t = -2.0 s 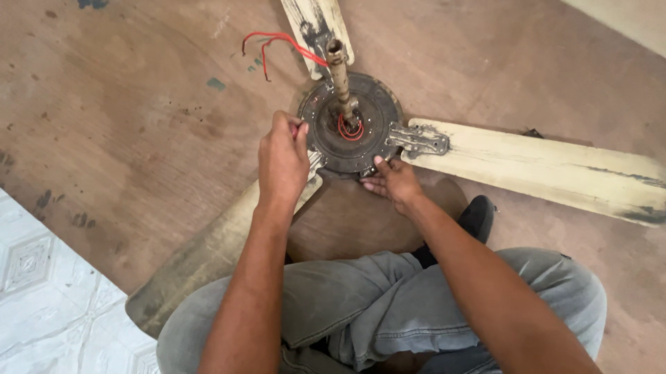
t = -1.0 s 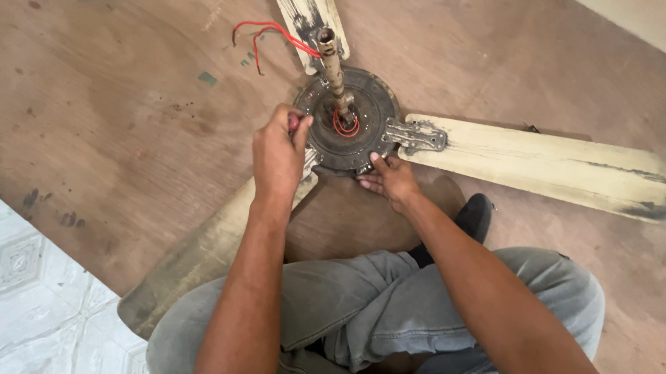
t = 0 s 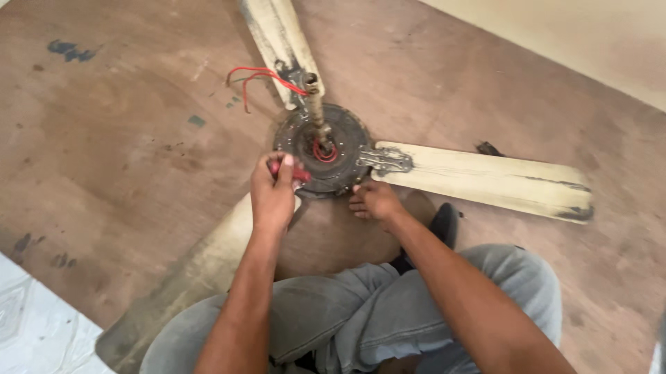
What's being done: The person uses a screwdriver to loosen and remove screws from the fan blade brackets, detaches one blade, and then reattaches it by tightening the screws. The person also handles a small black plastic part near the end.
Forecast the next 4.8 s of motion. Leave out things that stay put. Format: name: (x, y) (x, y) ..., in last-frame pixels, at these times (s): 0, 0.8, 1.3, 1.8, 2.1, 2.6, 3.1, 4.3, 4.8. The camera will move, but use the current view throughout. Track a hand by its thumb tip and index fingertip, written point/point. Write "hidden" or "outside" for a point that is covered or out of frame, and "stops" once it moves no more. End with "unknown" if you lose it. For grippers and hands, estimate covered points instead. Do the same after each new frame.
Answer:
red-handled screwdriver: (295, 172) (344, 235) (342, 243) stops
black roller with metal bracket: (487, 150) (486, 149) (491, 142) (372, 183) (333, 194) (335, 196) (338, 199) (309, 177) (313, 160)
small metal bolt: hidden hidden hidden hidden hidden (445, 212) hidden hidden (362, 222)
left hand: (291, 158)/(292, 160) (320, 221)/(314, 219) (340, 225)/(318, 219) (355, 179)/(376, 184) (336, 180)/(339, 182) (332, 185)/(335, 186) (341, 189)/(342, 190) (322, 179)/(317, 159) (319, 169)/(316, 150)
right hand: (353, 186)/(351, 191) (492, 152)/(501, 137) (485, 151)/(493, 144) (378, 199)/(362, 173) (470, 196)/(464, 188) (448, 247)/(463, 211) (444, 224)/(445, 205) (481, 199)/(475, 192) (372, 223)/(363, 221)

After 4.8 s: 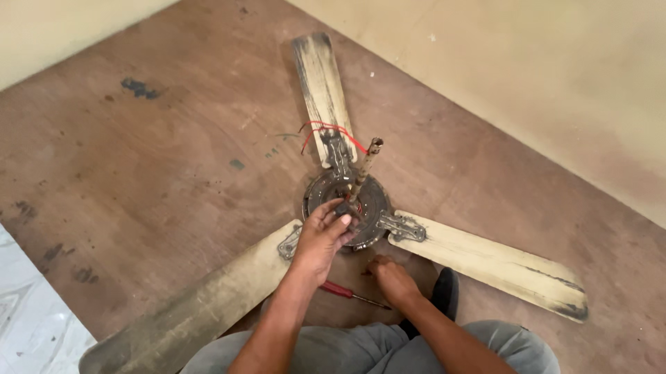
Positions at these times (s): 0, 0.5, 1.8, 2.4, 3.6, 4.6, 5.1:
black roller with metal bracket: (344, 211) (352, 208) (370, 225) stops
left hand: (347, 219)/(344, 202) (357, 217)/(354, 198) (368, 231)/(366, 215) (371, 230)/(369, 216) (359, 220)/(361, 216) stops
right hand: (377, 275)/(369, 272) (379, 274)/(371, 272) (387, 228)/(383, 217) (388, 229)/(385, 225) (383, 230)/(379, 224) stops

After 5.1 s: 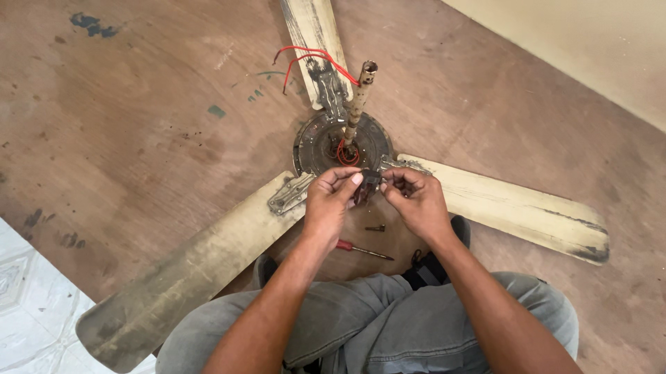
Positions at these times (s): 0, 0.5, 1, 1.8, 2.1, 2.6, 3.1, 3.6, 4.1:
black roller with metal bracket: (370, 181) (371, 180) (357, 184) (368, 176) (371, 178) (372, 177) (395, 156) (405, 151) (406, 149)
left hand: (358, 176)/(360, 170) (360, 178)/(360, 168) (348, 175)/(351, 160) (366, 188)/(363, 158) (372, 188)/(366, 162) (369, 188)/(372, 157) (378, 113)/(344, 63) (365, 89)/(363, 71) (360, 96)/(369, 63)
right hand: (383, 188)/(381, 177) (386, 184)/(383, 178) (378, 186)/(372, 181) (371, 199)/(370, 193) (377, 191)/(368, 181) (372, 196)/(372, 187) (392, 170)/(391, 173) (401, 164)/(397, 166) (403, 162)/(401, 166)

